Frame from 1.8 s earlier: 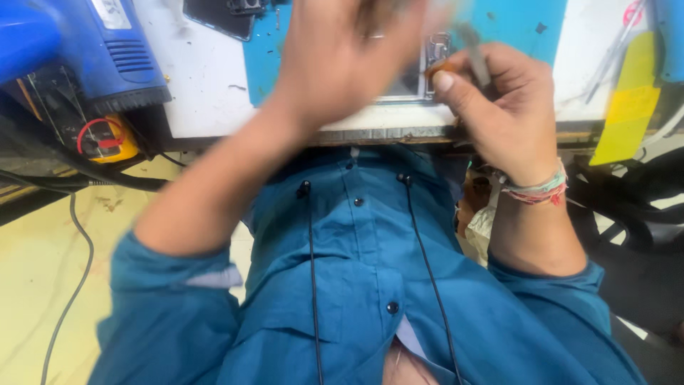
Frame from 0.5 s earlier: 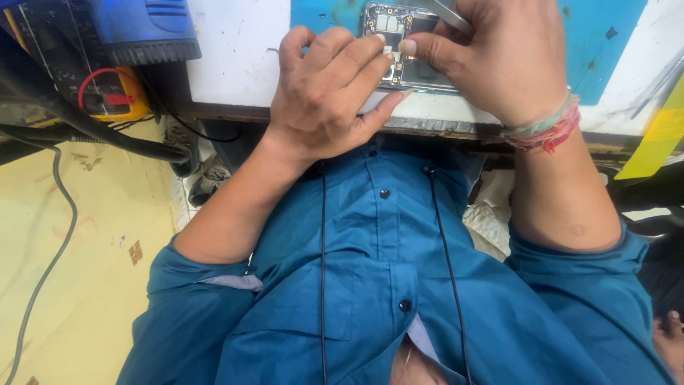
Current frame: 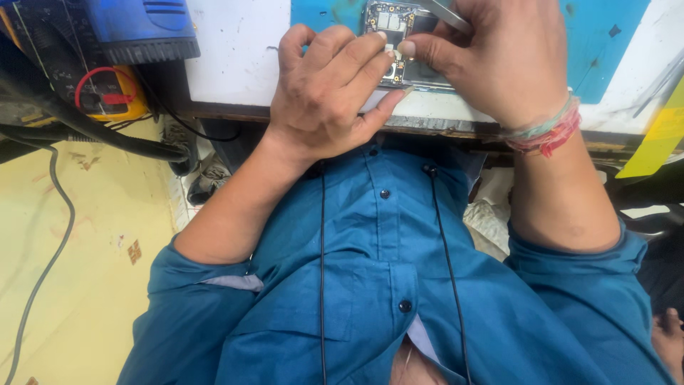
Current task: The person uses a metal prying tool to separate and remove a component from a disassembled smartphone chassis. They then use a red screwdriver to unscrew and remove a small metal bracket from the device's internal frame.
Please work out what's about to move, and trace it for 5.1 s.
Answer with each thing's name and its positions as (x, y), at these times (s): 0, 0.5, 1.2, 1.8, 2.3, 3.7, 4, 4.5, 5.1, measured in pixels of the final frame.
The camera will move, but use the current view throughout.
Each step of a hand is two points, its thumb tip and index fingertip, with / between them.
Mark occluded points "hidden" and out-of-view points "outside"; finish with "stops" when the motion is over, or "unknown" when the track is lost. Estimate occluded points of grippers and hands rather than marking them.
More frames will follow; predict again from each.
metal tweezers: (449, 15) (438, 17) (450, 25) (460, 19) hidden hidden (623, 47) (645, 40) (575, 45)
orange flex cable: hidden (431, 39) (438, 47) (444, 54) (444, 54) (444, 54) (444, 54) (444, 54) (462, 39)
left hand: (384, 93)/(382, 56) (383, 89)/(383, 54) (382, 90)/(382, 54) (383, 92)/(382, 56) (385, 93)/(383, 55) (405, 121)/(394, 44) (399, 124)/(393, 45) (418, 122)/(393, 49) (460, 103)/(476, 44)
right hand: (414, 45)/(440, 36) (413, 49)/(450, 47) (417, 51)/(436, 41) (424, 43)/(442, 32) (426, 26)/(446, 22) outside (574, 27)/(572, 43) (586, 26)/(592, 27) (548, 34)/(555, 28)

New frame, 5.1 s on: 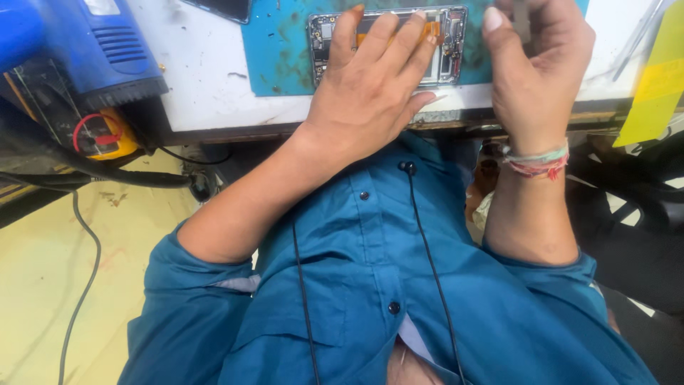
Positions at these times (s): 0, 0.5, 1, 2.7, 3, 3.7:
orange flex cable: (398, 34) (401, 32) (403, 33) (408, 32) (417, 35) (439, 44)
left hand: (422, 95)/(423, 35) (417, 103)/(422, 32) (411, 102)/(420, 38) (417, 95)/(423, 30) (408, 83)/(431, 27) (431, 67)/(438, 34)
right hand: (492, 13)/(498, 6) (481, 16)/outside (486, 15)/(487, 0) unknown

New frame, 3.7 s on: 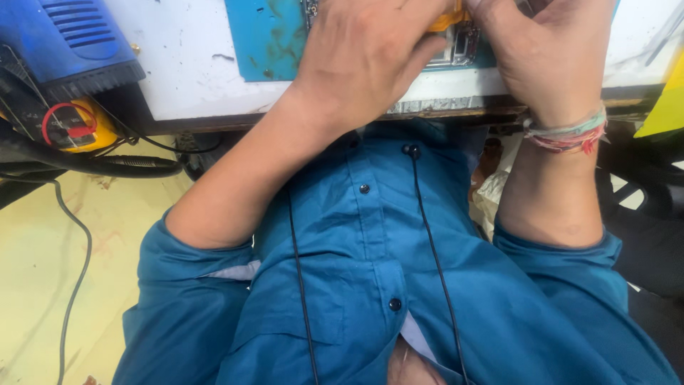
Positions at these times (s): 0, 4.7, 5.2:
orange flex cable: (444, 18) (431, 15) (409, 10)
left hand: (434, 44)/(442, 5) (403, 40)/(445, 5) (413, 45)/(446, 10)

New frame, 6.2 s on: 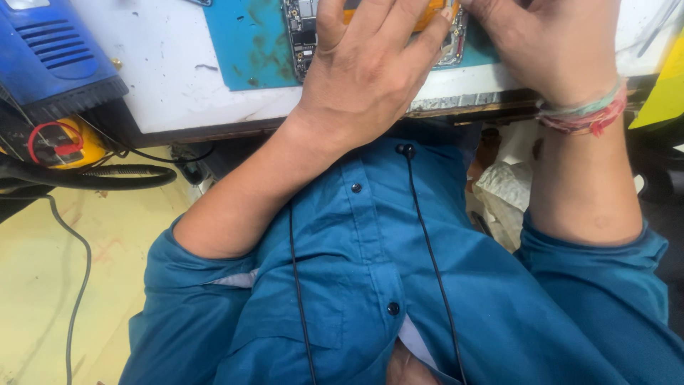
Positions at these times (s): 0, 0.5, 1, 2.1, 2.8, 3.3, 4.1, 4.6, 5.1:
open smartphone chassis: (374, 30) (393, 28) (384, 37) (392, 31) (383, 27) (383, 25) (393, 31) (397, 30) (394, 23)
orange flex cable: (395, 13) (423, 19) (393, 29) (408, 22) (405, 16) (398, 16) (395, 23) (407, 18) (400, 13)
left hand: (413, 43)/(433, 13) (406, 70)/(410, 16) (335, 99)/(311, 7) (366, 90)/(377, 15) (430, 105)/outside (415, 100)/(367, 8) (339, 113)/(326, 43) (335, 110)/(325, 44) (315, 121)/(310, 43)
right hand: outside outside outside (379, 94)/outside (393, 115)/outside (390, 108)/outside (367, 130)/(402, 12) (348, 151)/(375, 26) (400, 114)/(393, 34)

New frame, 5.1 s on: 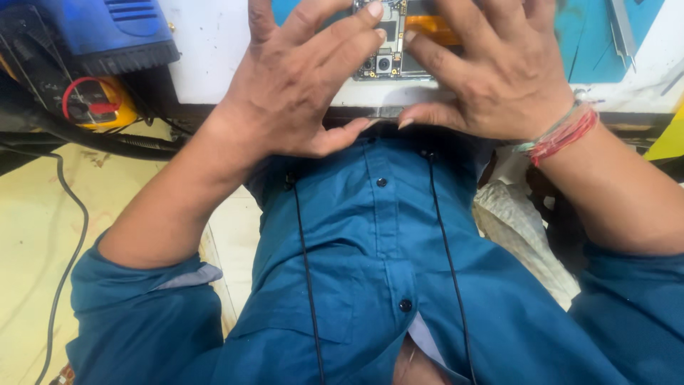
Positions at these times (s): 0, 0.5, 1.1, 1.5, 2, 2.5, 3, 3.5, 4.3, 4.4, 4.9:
open smartphone chassis: (438, 37) (437, 43) (438, 43) (437, 44) (436, 45) (438, 45) (439, 42) (409, 52) (467, 26) (456, 34) (432, 36)
orange flex cable: (444, 30) (443, 35) (446, 37) (446, 34) (448, 31) (446, 35) (451, 33) (510, 16) stops
left hand: (347, 118)/(360, 44) (341, 116)/(367, 30) (347, 108)/(362, 56) (360, 112)/(365, 51) (371, 102)/(367, 47) (367, 101)/(366, 49) (370, 100)/(367, 51) (364, 105)/(354, 64) (407, 81)/(401, 33) (400, 84)/(394, 36) (380, 87)/(370, 40)
right hand: (430, 121)/(433, 48) (389, 145)/(393, 77) (389, 139)/(387, 79) (391, 142)/(390, 80) (388, 138)/(387, 76) (381, 117)/(412, 34) (372, 124)/(413, 27) outside outside outside (558, 3)/outside

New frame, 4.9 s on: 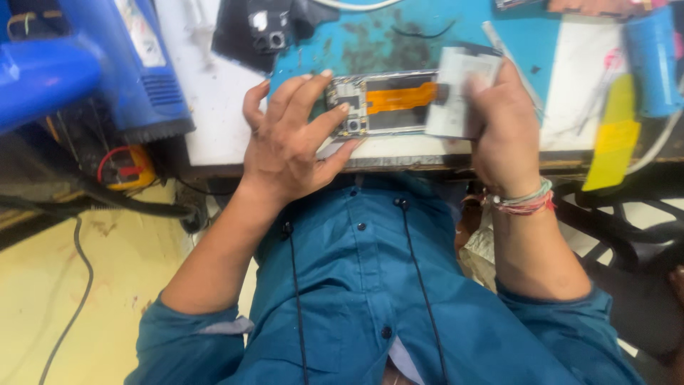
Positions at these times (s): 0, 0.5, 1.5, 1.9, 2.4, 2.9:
silver phone battery: (462, 93) (411, 105) (400, 101) (405, 102) (399, 101) (393, 102)
right hand: (480, 82)/(472, 61) (404, 96)/(399, 76) (377, 139)/(387, 88) (362, 169)/(386, 91) (378, 83)/(384, 75) (377, 81)/(378, 81)

